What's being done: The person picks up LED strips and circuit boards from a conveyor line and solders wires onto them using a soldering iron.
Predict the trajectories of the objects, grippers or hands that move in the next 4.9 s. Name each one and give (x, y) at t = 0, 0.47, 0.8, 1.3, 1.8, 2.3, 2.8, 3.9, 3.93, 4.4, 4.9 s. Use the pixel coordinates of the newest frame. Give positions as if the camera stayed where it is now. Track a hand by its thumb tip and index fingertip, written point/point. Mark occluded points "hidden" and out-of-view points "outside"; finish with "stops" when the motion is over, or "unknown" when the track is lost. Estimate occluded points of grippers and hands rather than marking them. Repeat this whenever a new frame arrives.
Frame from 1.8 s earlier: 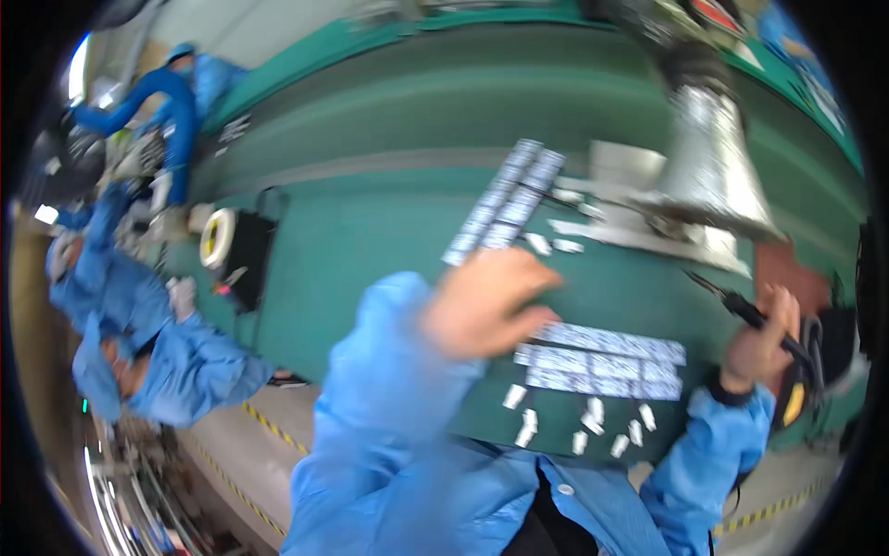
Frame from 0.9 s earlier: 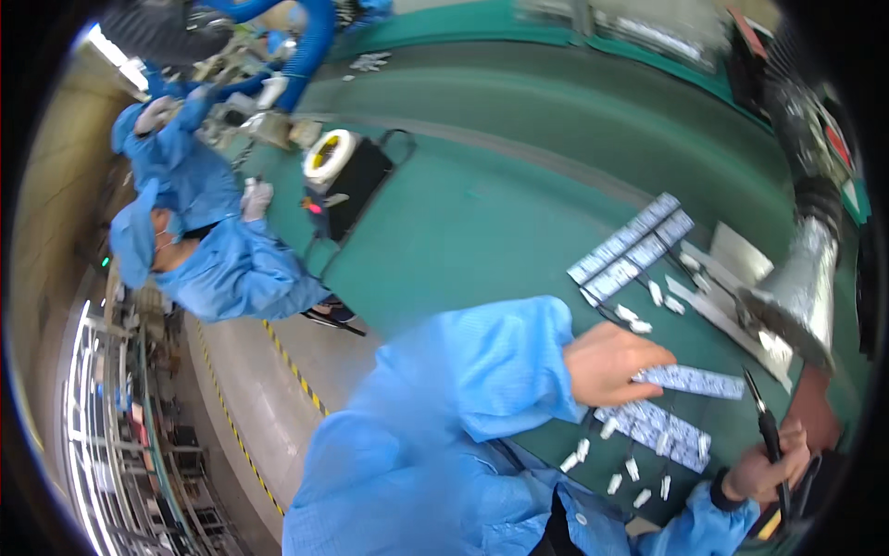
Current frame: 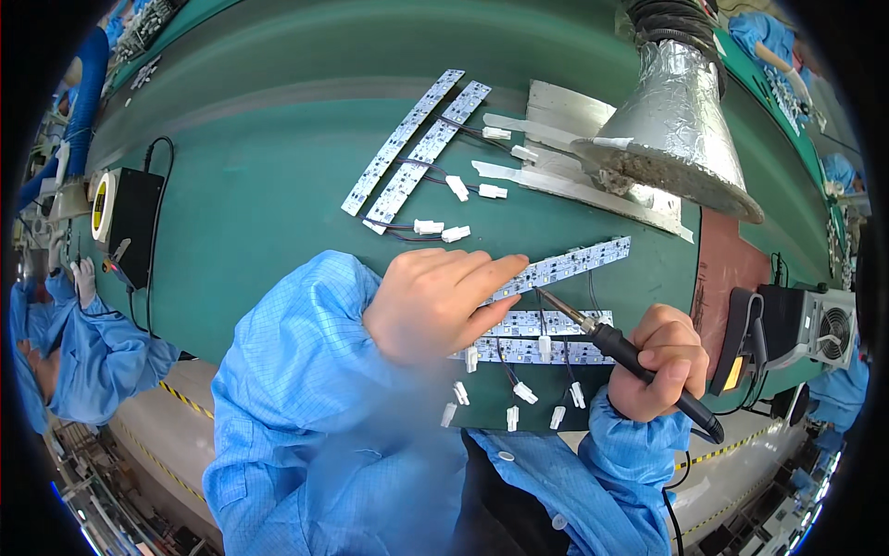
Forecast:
black soldering iron: (625, 353) (624, 353) (621, 352) (679, 322) (667, 322) (666, 321) (665, 321) (700, 301) stops
right hand: (677, 360)/(653, 356) (675, 359)/(652, 355) (672, 356)/(650, 353) (732, 311)/(706, 331) (714, 307)/(690, 326) unknown

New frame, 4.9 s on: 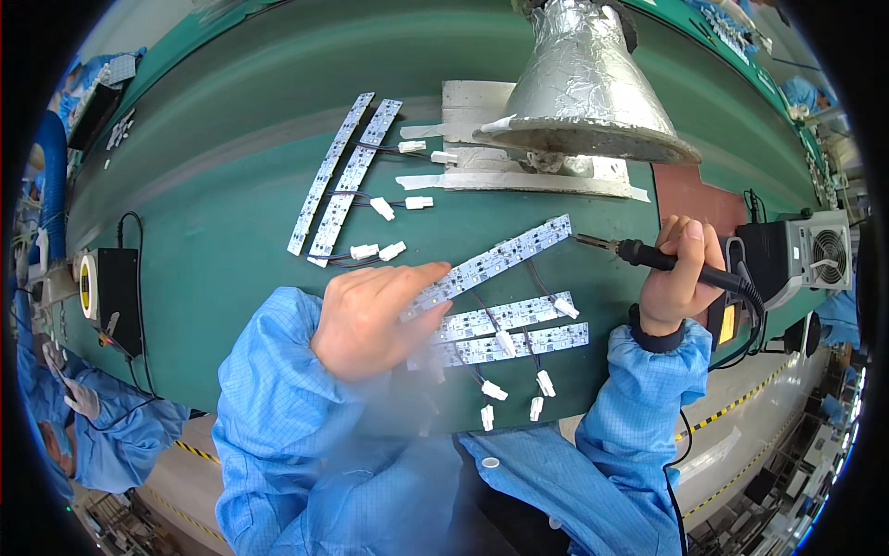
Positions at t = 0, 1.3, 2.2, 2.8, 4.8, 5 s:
black soldering iron: (660, 260) (683, 250) (674, 250) (674, 253) (567, 334) (570, 333)
long LED strip with wires: hidden (291, 136) (312, 173) stops
long LED strip with wires: (493, 317) (493, 317) (493, 317) (480, 318) hidden (484, 255)
right hand: (693, 222)/(675, 256) (733, 229)/(712, 250) (721, 224)/(704, 249) (725, 229)/(705, 254) (604, 324)/(596, 327) (615, 323)/(601, 326)

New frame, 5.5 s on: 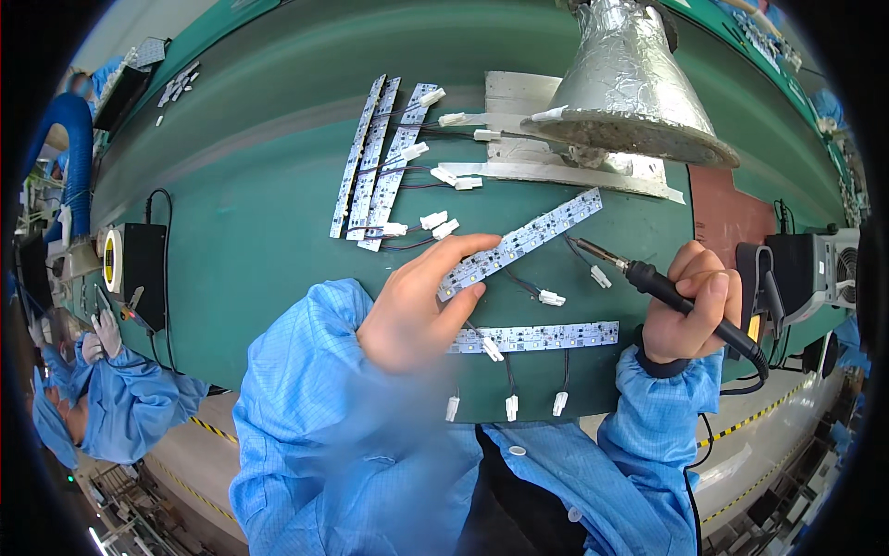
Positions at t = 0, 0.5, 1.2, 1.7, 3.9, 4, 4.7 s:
black soldering iron: (664, 291) (652, 281) (648, 281) (647, 280) (705, 247) stops
long LED strip with wires: (522, 242) (523, 242) (524, 242) hidden (421, 213) (389, 204) (344, 142)
right hand: (720, 275)/(691, 295) (695, 260)/(673, 284) (689, 257)/(670, 283) (686, 256)/(670, 283) (745, 224)/(726, 246) (745, 224)/(725, 246) (737, 220)/(720, 242)

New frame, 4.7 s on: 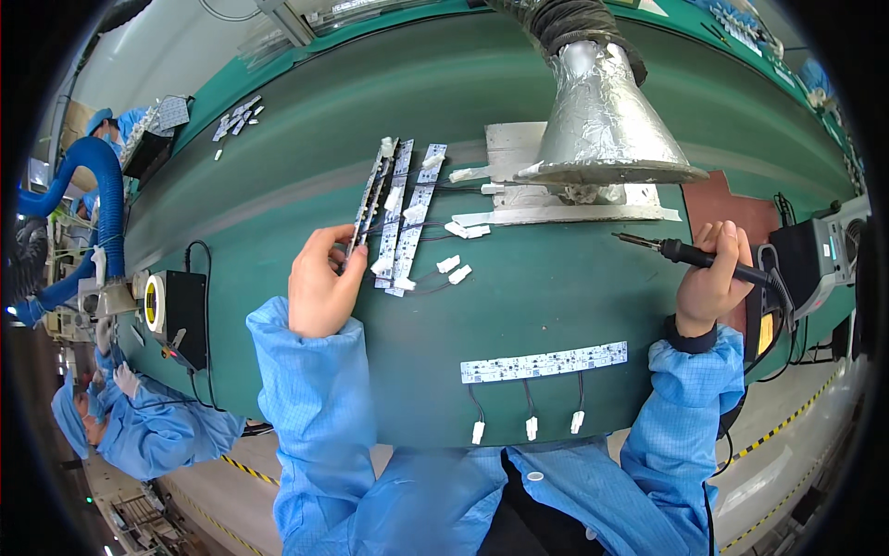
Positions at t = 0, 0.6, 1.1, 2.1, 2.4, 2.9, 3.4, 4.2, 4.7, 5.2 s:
black soldering iron: (694, 257) (691, 258) (689, 255) (646, 329) (620, 354) (606, 350) (606, 350) (652, 310) (646, 305) (644, 304)
long LED strip with wires: (368, 202) (381, 206) (385, 219) stops
long LED strip with wires: (545, 364) (545, 364) (545, 364) (538, 297) (540, 285) (538, 282) (539, 284) (537, 283) hidden hidden
long LED strip with wires: (393, 211) (393, 211) (412, 216) stops
left hand: (363, 250)/(354, 234) (388, 256)/(363, 230) (401, 266)/(376, 228) (501, 342)/(501, 302) (502, 332)/(510, 289) (503, 325)/(513, 285) (504, 326)/(514, 286) (498, 332)/(506, 289) unknown
right hand: (727, 225)/(714, 251) (722, 224)/(708, 249) (721, 221)/(707, 249) (690, 319)/(669, 328) (648, 344)/(641, 346) (627, 337)/(626, 345) (627, 337)/(627, 344) (685, 283)/(669, 308) (678, 276)/(666, 304) (677, 275)/(665, 303)

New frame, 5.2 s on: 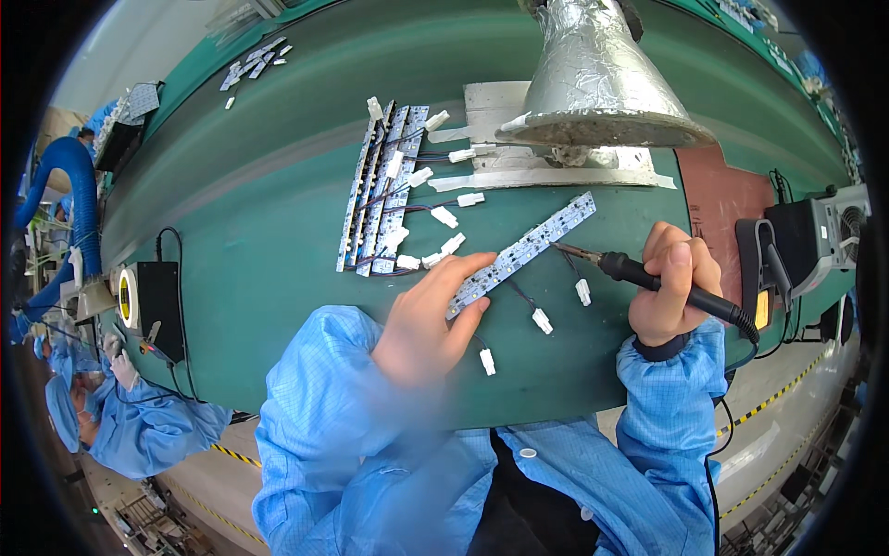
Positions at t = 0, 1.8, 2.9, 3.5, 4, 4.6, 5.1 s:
black soldering iron: (642, 275) (680, 239) (704, 228) (697, 228) (687, 233) stops
long LED strip with wires: (365, 186) (365, 186) (365, 186) (367, 163) (378, 31) (424, 33) (424, 33)
long LED strip with wires: (353, 189) (353, 189) (353, 189) (359, 163) (371, 33) (418, 34) (418, 34)
long LED strip with wires: hidden (530, 246) (341, 178) (351, 162) (366, 31) (412, 35) (412, 35)
long LED strip with wires: (381, 188) (381, 188) (381, 188) (388, 164) (397, 30) (445, 30) (445, 30)
long LED strip with wires: (399, 189) (399, 189) (399, 189) (402, 176) (408, 36) (459, 28) (459, 28)
right hand: (679, 245)/(665, 275) (710, 200)/(691, 228) (744, 204)/(726, 223) (735, 197)/(719, 230) (720, 198)/(708, 234) (717, 195)/(704, 228) (719, 204)/(703, 232)

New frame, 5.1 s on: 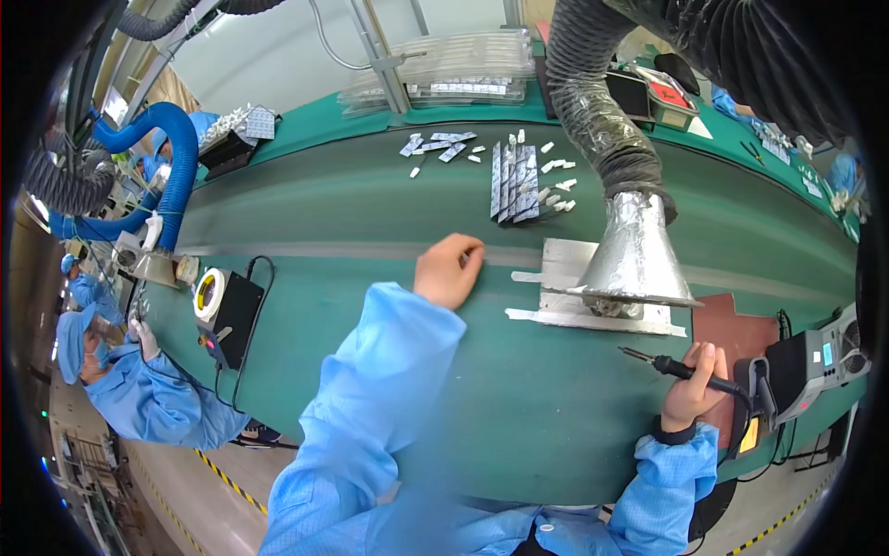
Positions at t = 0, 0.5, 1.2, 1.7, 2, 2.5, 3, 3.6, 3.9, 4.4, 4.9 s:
black soldering iron: (681, 370) (680, 371) (677, 368) (678, 365) (681, 355) (683, 357) (693, 359) (669, 386) stops
bunch of small circuit boards: (438, 146) (446, 145) (432, 153) (471, 310) (529, 417) (528, 405) (544, 431) stops
small white circuit board: hidden hidden hidden hidden (551, 432) (559, 435) (592, 359) (594, 357) (594, 358) hidden hidden
left hand: (476, 250)/(475, 244) (470, 149)/(443, 128) (445, 159)/(434, 143) (463, 304)/(473, 285) (531, 415)/(546, 386) (542, 452)/(579, 445) (591, 371)/(601, 353) (583, 369)/(596, 351) (581, 368)/(596, 351) unknown
right hand: (710, 345)/(695, 368) (707, 345)/(694, 373) (703, 343)/(693, 370) (706, 336)/(693, 364) (704, 327)/(692, 351) (708, 329)/(696, 353) (721, 333)/(705, 358) (687, 359)/(681, 384) stops

